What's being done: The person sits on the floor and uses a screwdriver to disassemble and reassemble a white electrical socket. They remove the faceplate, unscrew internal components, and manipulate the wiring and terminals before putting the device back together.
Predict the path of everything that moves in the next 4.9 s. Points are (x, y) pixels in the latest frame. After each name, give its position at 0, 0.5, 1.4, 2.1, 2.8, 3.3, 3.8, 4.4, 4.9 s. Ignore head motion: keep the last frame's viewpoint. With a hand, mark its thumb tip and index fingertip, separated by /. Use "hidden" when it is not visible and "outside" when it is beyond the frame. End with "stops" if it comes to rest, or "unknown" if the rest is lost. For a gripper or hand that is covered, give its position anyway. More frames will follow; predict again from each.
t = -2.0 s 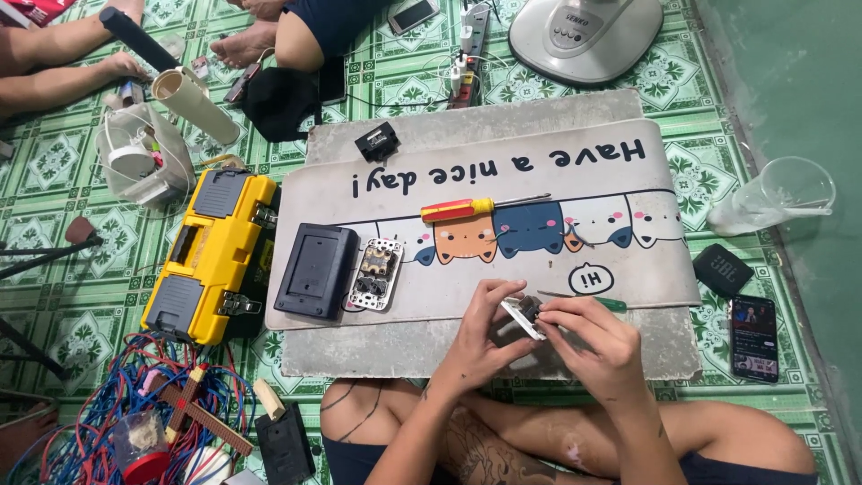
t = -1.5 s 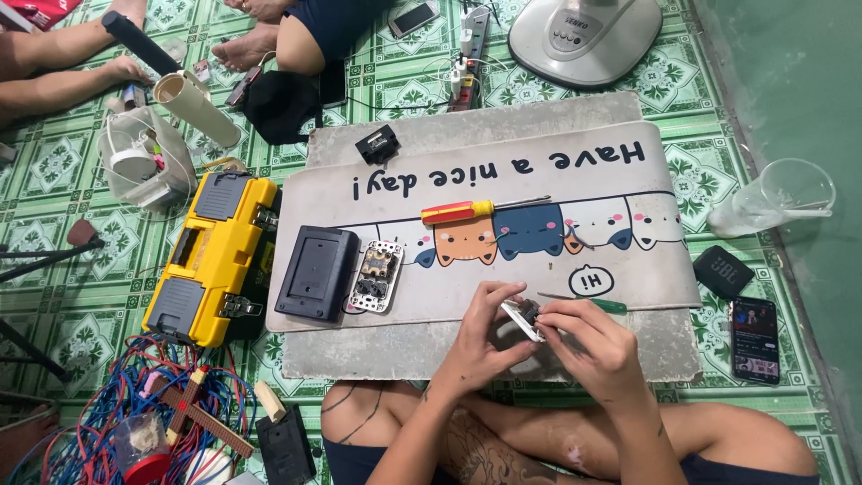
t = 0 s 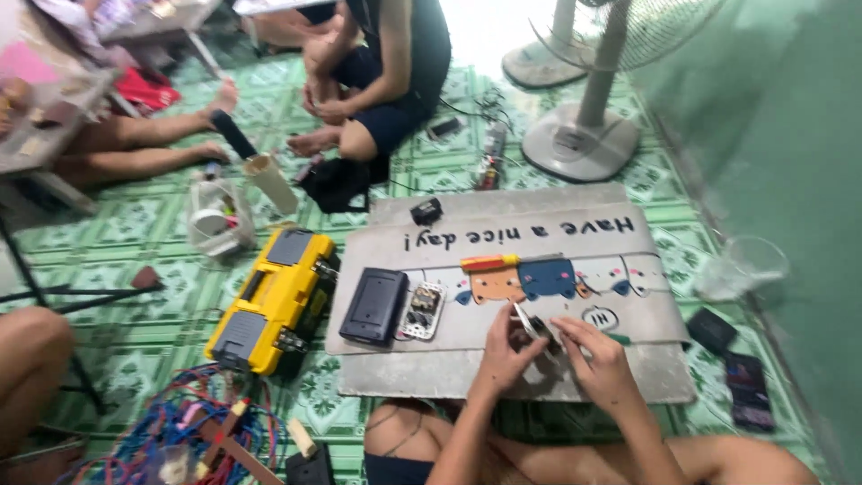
white socket with one black switch module: (531, 323) (520, 329) (524, 325) (520, 324) (518, 318) stops
green-handled screwdriver: (607, 335) (593, 335) (568, 342) (557, 343) (546, 337) (538, 339) (542, 340) (547, 330) (542, 326)
left hand: (546, 337)/(526, 299) (533, 332)/(512, 311) (533, 331)/(518, 312) (532, 330)/(516, 313) (527, 326)/(509, 309) stops
right hand: (566, 339)/(552, 322) (597, 345)/(594, 332) (566, 347)/(570, 342) (558, 349)/(565, 343) (542, 341)/(549, 335) (533, 345)/(546, 335) (536, 345)/(548, 332) (553, 340)/(560, 316) (552, 337)/(558, 321)

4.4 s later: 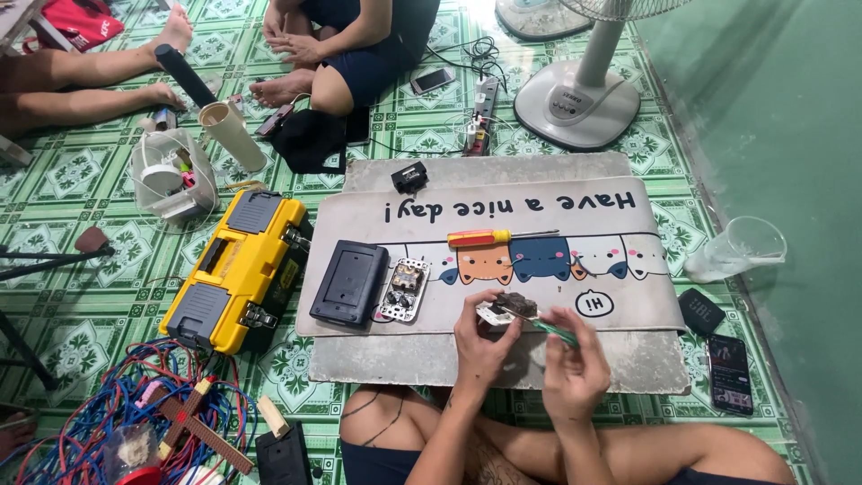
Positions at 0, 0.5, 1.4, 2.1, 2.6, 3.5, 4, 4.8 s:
white socket with one black switch module: (506, 309) (506, 310) (508, 309) (514, 311) (514, 313) (519, 316) (528, 320) (524, 321)
green-handled screwdriver: (547, 326) (542, 323) (545, 326) (553, 329) (548, 330) (543, 327) (555, 336) (558, 343)
left hand: (518, 318)/(498, 300) (520, 319)/(500, 299) (521, 319)/(500, 300) (528, 321)/(506, 304) (528, 323)/(507, 305) (534, 328)/(512, 308) (546, 336)/(524, 314) (545, 339)/(520, 311)
right hand: (552, 338)/(562, 311) (552, 334)/(561, 317) (553, 347)/(554, 320) (555, 346)/(560, 331) (553, 347)/(551, 324) (558, 349)/(542, 324) (564, 342)/(543, 335) (558, 343)/(561, 362)

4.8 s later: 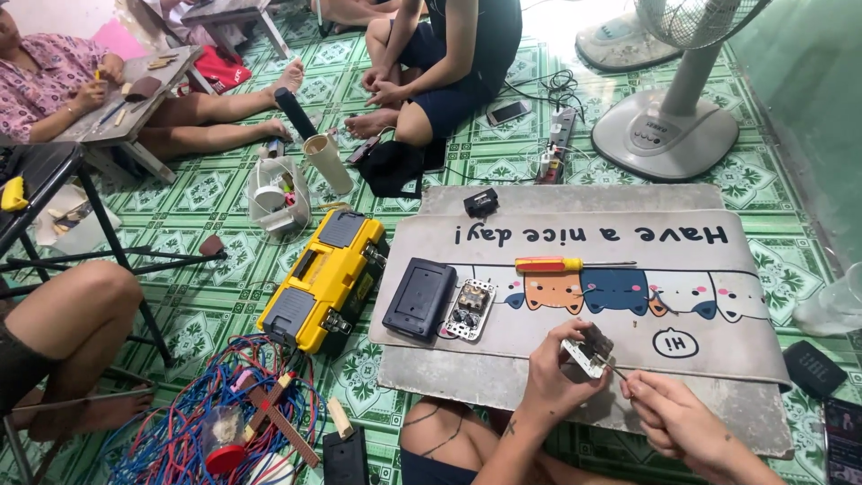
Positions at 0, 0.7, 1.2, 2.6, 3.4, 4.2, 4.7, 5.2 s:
white socket with one black switch module: (587, 350) (598, 356) (587, 331) (580, 323) stops
white socket with two black switch modules: (470, 309) (470, 309) (470, 309) (495, 298) (507, 311) (508, 324) (525, 321) (531, 324)
green-handled screwdriver: (626, 380) (632, 391) (696, 379) (664, 374) stops
left hand: (609, 371)/(583, 338) (620, 384)/(595, 341) (598, 350)/(572, 320) (501, 314)/(499, 282) (510, 335)/(514, 289) (518, 362)/(506, 294) (545, 349)/(530, 296) (552, 350)/(534, 295)
right hand: (626, 379)/(629, 400) (634, 393)/(612, 393) (699, 394)/(684, 364) (664, 383)/(669, 366) (674, 359)/(671, 350) (645, 327)/(649, 323) (570, 357)/(571, 352) (563, 349)/(562, 345)

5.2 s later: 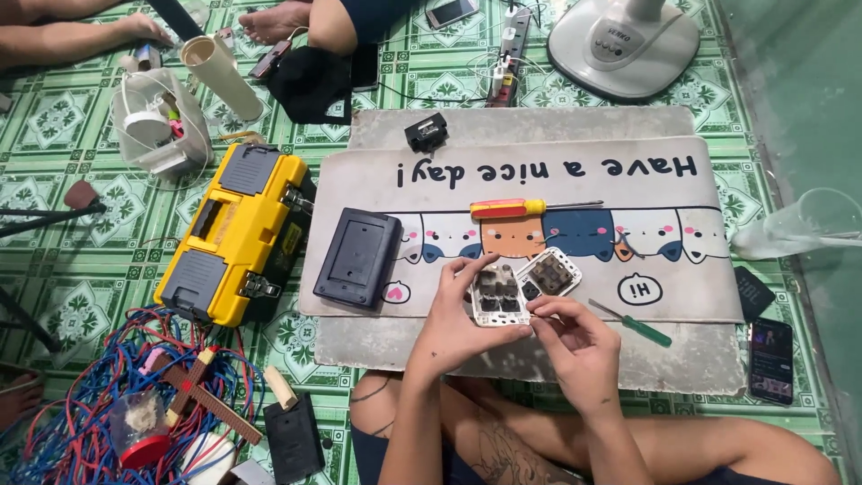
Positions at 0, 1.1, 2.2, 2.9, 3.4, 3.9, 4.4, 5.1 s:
white socket with one black switch module: (547, 278) (547, 278) (547, 278) (547, 278) (532, 282) (513, 272) stops
white socket with two black switch modules: (498, 295) (515, 301) (554, 341) (626, 371) (609, 357) stops
left hand: (527, 330)/(501, 258) (539, 340)/(508, 251) (565, 389)/(583, 307) (640, 425)/(654, 334) (539, 308)/(520, 263) (460, 249)/(451, 225) (427, 246)/(436, 230) (491, 276)/(487, 263)
right hand: (535, 321)/(535, 316) (547, 330)/(549, 322) (577, 357)/(574, 356) (640, 400)/(641, 380) (632, 395)/(634, 372) stops

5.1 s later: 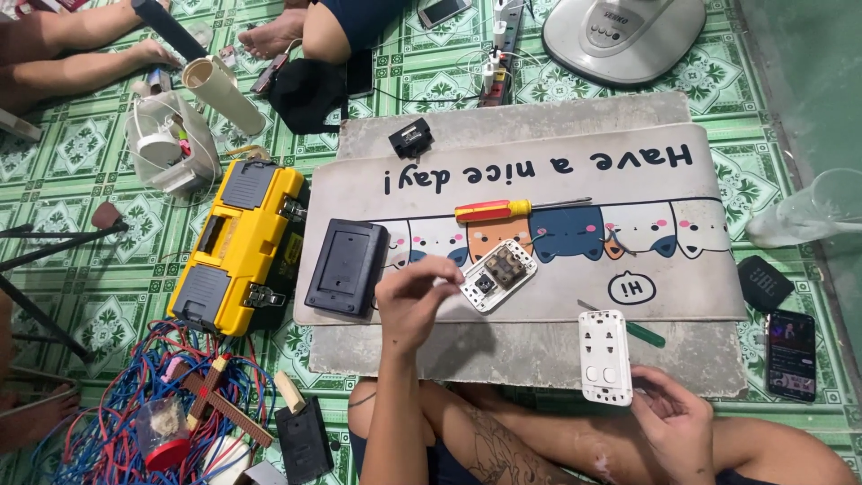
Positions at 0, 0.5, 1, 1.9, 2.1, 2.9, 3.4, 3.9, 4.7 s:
white socket with two black switch modules: (605, 357) (605, 357) (602, 358) (558, 334) (567, 340) (560, 331) stops
left hand: (462, 286)/(455, 274) (474, 305)/(454, 281) (450, 263)/(447, 251) (553, 326)/(565, 302) (559, 324)/(575, 307) (556, 331)/(555, 300) (568, 343)/(546, 304) (578, 353)/(550, 319) (582, 359)/(546, 331)
right hand: (628, 395)/(629, 373) (629, 394)/(630, 373) (624, 396)/(628, 372) (579, 361)/(576, 346) (582, 359)/(584, 346) (593, 353)/(593, 348) (598, 348)/(602, 351) (605, 345)/(602, 348) (606, 339)/(602, 342)

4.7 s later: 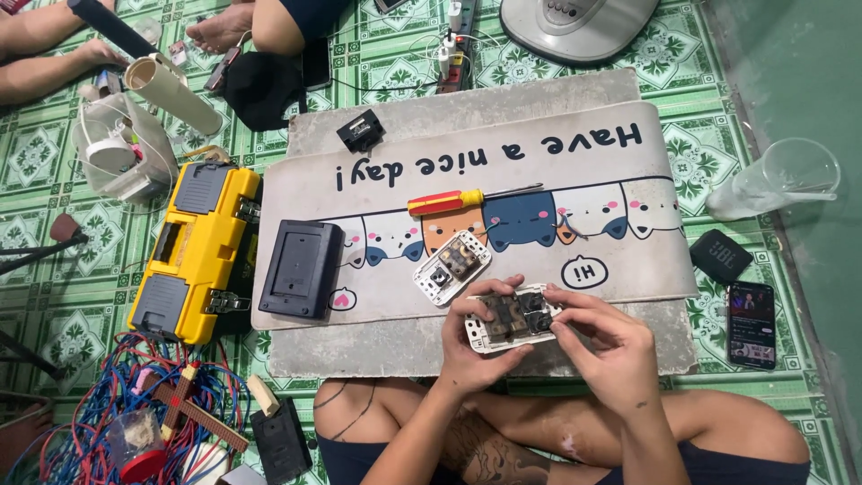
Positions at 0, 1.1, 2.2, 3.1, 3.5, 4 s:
white socket with two black switch modules: (513, 318) (527, 313) (535, 315) (524, 304) (524, 302) (534, 312)
green-handled screwdriver: hidden hidden hidden (585, 304) (627, 293) (672, 341)
left hand: (525, 347)/(489, 321) (536, 346)/(516, 289) (541, 351)/(539, 313) (534, 338)/(529, 304) (533, 336)/(526, 306) (541, 341)/(534, 300)
right hand: (554, 323)/(551, 326) (562, 327)/(561, 315) (551, 325)/(555, 308) (570, 314)/(575, 299) (624, 296)/(632, 291) (670, 351)/(667, 335)

